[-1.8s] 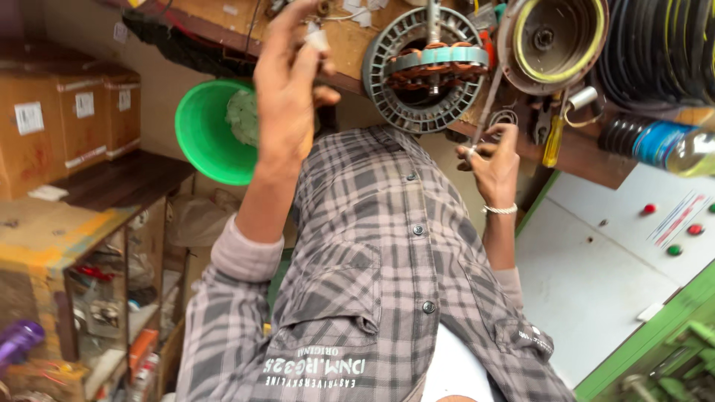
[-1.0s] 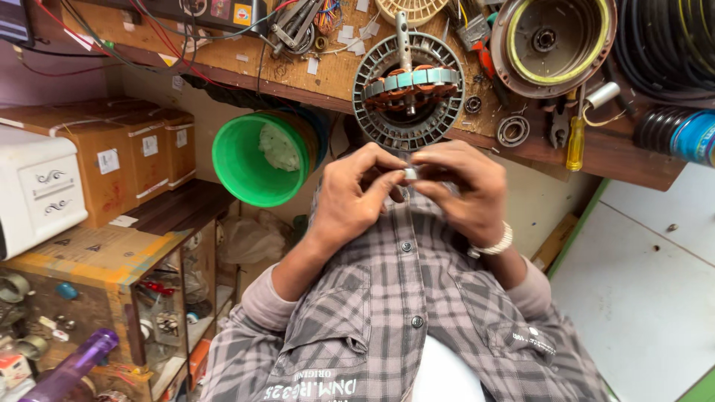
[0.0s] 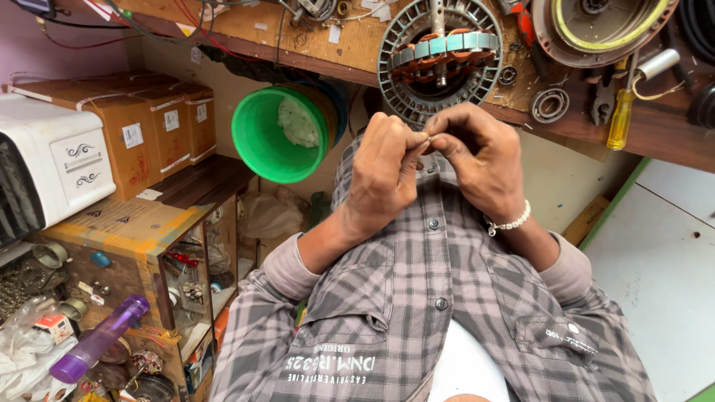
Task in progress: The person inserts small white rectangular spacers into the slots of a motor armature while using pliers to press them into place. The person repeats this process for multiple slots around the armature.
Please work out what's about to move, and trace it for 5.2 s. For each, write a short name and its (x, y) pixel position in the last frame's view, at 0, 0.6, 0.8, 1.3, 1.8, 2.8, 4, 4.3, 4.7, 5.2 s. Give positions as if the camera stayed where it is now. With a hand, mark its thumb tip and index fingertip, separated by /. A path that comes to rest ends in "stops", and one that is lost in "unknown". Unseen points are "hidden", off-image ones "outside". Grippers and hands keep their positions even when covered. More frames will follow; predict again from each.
motor armature with copper windings: (442, 49) (442, 49) (442, 49) (442, 49) (442, 49) (442, 49) (434, 62) (430, 61) (432, 66) (431, 58)
small white spacer: (429, 138) (462, 123) (459, 128) (450, 140) (459, 146) (475, 158) (444, 71) (431, 69) (436, 76) (433, 65)
left hand: (428, 137)/(420, 134) (438, 141)/(446, 125) (426, 151)/(441, 132) (442, 145)/(444, 141) (454, 136)/(445, 134) (472, 182)/(470, 166) (433, 79)/(444, 37) (435, 72)/(442, 39) (428, 81)/(439, 48) (428, 69)/(437, 39)
right hand: (432, 137)/(436, 131) (471, 113)/(474, 104) (461, 124)/(462, 119) (449, 144)/(465, 136) (466, 128)/(462, 116) (480, 149)/(483, 143) (452, 71)/(460, 69) (446, 73)/(447, 74) (444, 73)/(445, 77) (443, 73)/(435, 68)

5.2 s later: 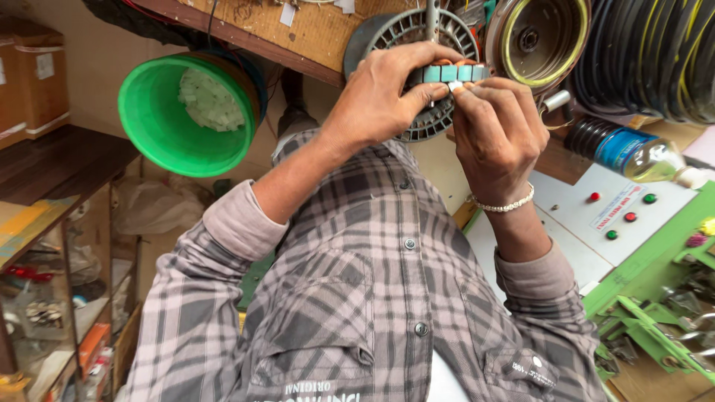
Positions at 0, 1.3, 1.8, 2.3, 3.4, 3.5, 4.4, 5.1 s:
motor armature with copper windings: (445, 74) (448, 78) (448, 84) (448, 82) (470, 91) (471, 90) (460, 78) (449, 107)
small white spacer: (455, 86) (476, 90) (478, 93) (475, 87) (476, 105) (477, 105) (467, 91) hidden
left hand: (444, 87)/(459, 57) (438, 91)/(463, 51) (447, 91)/(467, 54) (442, 94)/(469, 52) (478, 112)/(474, 63) (479, 111)/(472, 62) (470, 94)/(458, 54) (461, 139)/(451, 95)
right hand: (459, 95)/(460, 91) (475, 97)/(477, 87) (484, 103)/(487, 95) (481, 97)/(479, 89) (472, 111)/(492, 65) (474, 110)/(493, 63) (468, 89)/(485, 48) (453, 133)/(479, 94)

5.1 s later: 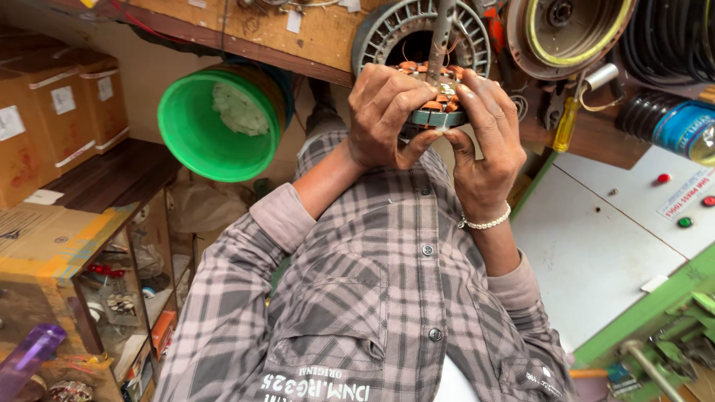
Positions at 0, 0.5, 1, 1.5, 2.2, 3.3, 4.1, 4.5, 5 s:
motor armature with copper windings: (430, 100) (426, 96) (428, 93) (435, 95) hidden (436, 64) (439, 57) stops
right hand: (437, 127)/(462, 84) (433, 123)/(454, 86) (432, 121)/(451, 89) (440, 120)/(464, 70) (503, 135)/(495, 107) (444, 99)/(454, 76) (473, 118)/(475, 106) (408, 131)/(400, 106) (423, 130)/(434, 124)

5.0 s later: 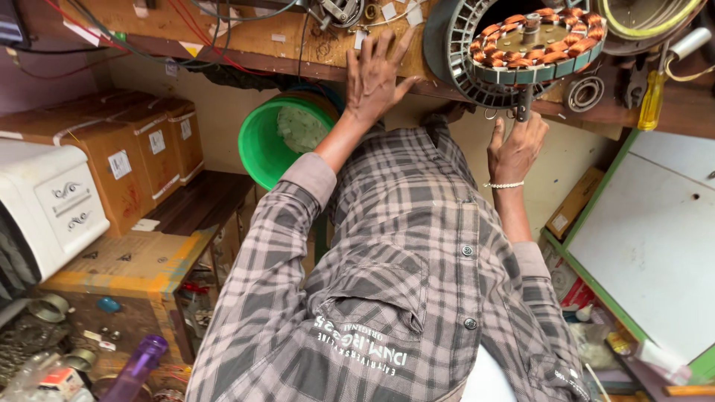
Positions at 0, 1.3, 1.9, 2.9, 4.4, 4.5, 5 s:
small white spacer: hidden (397, 68) (514, 108) (497, 105) (500, 124) (503, 126) (492, 116)
metal scissors: (502, 107) (577, 81) (649, 151) (522, 155) (515, 156) (516, 156) (505, 139)
left hand: (417, 74)/(407, 28) (394, 67)/(391, 64) (498, 107)/(502, 95) (488, 100)/(487, 97) (492, 118)/(492, 107) (496, 121)/(495, 111) (486, 108)/(486, 100)
right hand: (497, 121)/(509, 113) (514, 98)/(544, 72) (568, 210)/(559, 165) (513, 216)/(494, 180) (508, 235)/(478, 180) (509, 237)/(478, 180) (504, 208)/(488, 171)

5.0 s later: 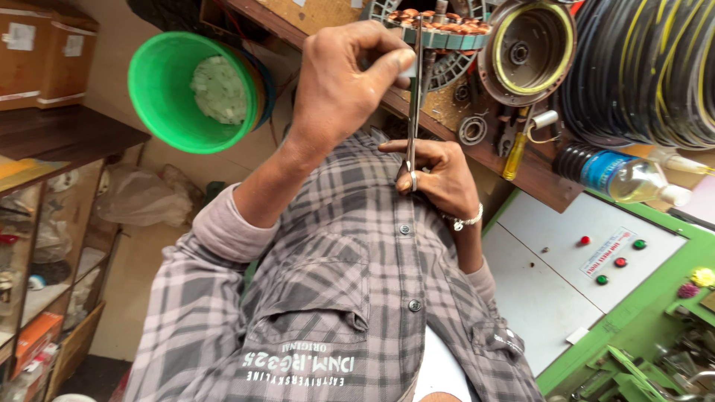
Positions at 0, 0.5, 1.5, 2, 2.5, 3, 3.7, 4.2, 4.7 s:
small white spacer: (409, 66) (391, 89) (449, 144) (436, 129) (467, 130) (437, 146) (438, 139) (436, 131) (448, 156)
metal scissors: (414, 107) (462, 99) stops
left hand: (405, 53)/(407, 48) (384, 88)/(389, 76) (443, 145)/(441, 143) (440, 127)/(435, 126) (461, 136)/(469, 122) (433, 146)/(432, 143) (437, 139)/(437, 132) (433, 130)/(436, 122) (452, 159)/(455, 146)
right hand: (399, 183)/(395, 148) (441, 122)/(463, 116) (448, 148)/(465, 146) (438, 128)/(439, 122) (463, 129)/(476, 116) (436, 143)/(450, 142) (439, 141)/(439, 132) (432, 131)/(443, 124) (451, 151)/(448, 147)

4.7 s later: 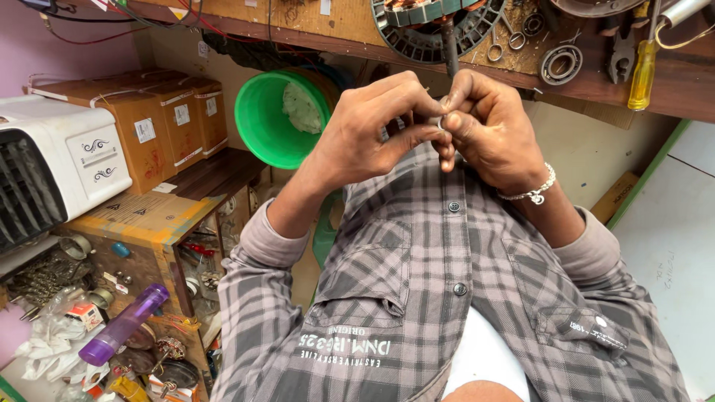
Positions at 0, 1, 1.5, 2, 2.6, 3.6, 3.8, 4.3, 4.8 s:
motor armature with copper windings: (433, 7) outside outside outside outside outside outside outside outside
small white spacer: (440, 121) outside outside outside outside outside outside outside outside
left hand: (438, 125)/(432, 112) outside outside outside outside outside outside outside outside
right hand: (447, 113)/(450, 107) outside outside outside outside outside outside outside outside

